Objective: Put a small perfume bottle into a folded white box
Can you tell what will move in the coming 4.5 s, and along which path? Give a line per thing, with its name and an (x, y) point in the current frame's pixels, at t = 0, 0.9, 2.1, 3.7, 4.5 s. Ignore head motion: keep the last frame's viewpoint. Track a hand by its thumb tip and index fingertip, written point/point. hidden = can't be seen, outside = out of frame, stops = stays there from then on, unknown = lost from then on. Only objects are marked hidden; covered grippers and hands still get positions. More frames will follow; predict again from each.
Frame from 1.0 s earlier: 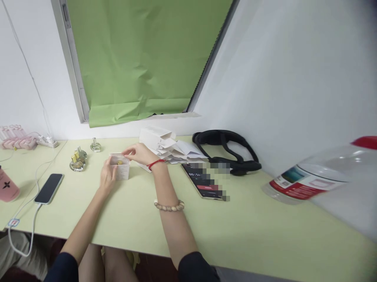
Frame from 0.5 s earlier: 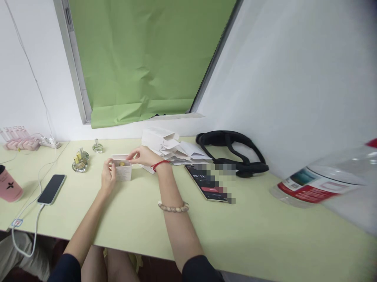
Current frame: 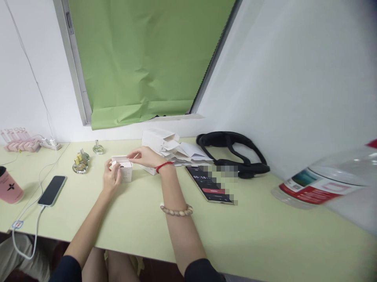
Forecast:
small white perfume box with red picture: (123, 169) (123, 168) (122, 171) (124, 172) (117, 163)
left hand: (119, 170)/(120, 165) (120, 171)/(121, 165) (119, 173)/(120, 163) (120, 173)/(123, 163) (116, 173)/(108, 162)
right hand: (130, 161)/(127, 160) (126, 152)/(121, 152) (126, 163)/(124, 161) (128, 166)/(124, 164) (122, 168)/(121, 155)

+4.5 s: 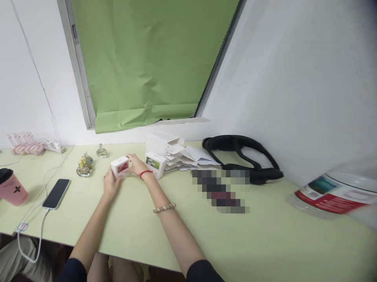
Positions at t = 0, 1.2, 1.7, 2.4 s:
small white perfume box with red picture: (121, 167) (139, 170) (151, 170) (148, 171)
left hand: (120, 176)/(112, 165) (125, 182)/(123, 170) (125, 182)/(123, 171) (125, 204)/(128, 194)
right hand: (126, 172)/(125, 159) (139, 166)/(133, 156) (152, 167)/(147, 156) (146, 173)/(146, 158)

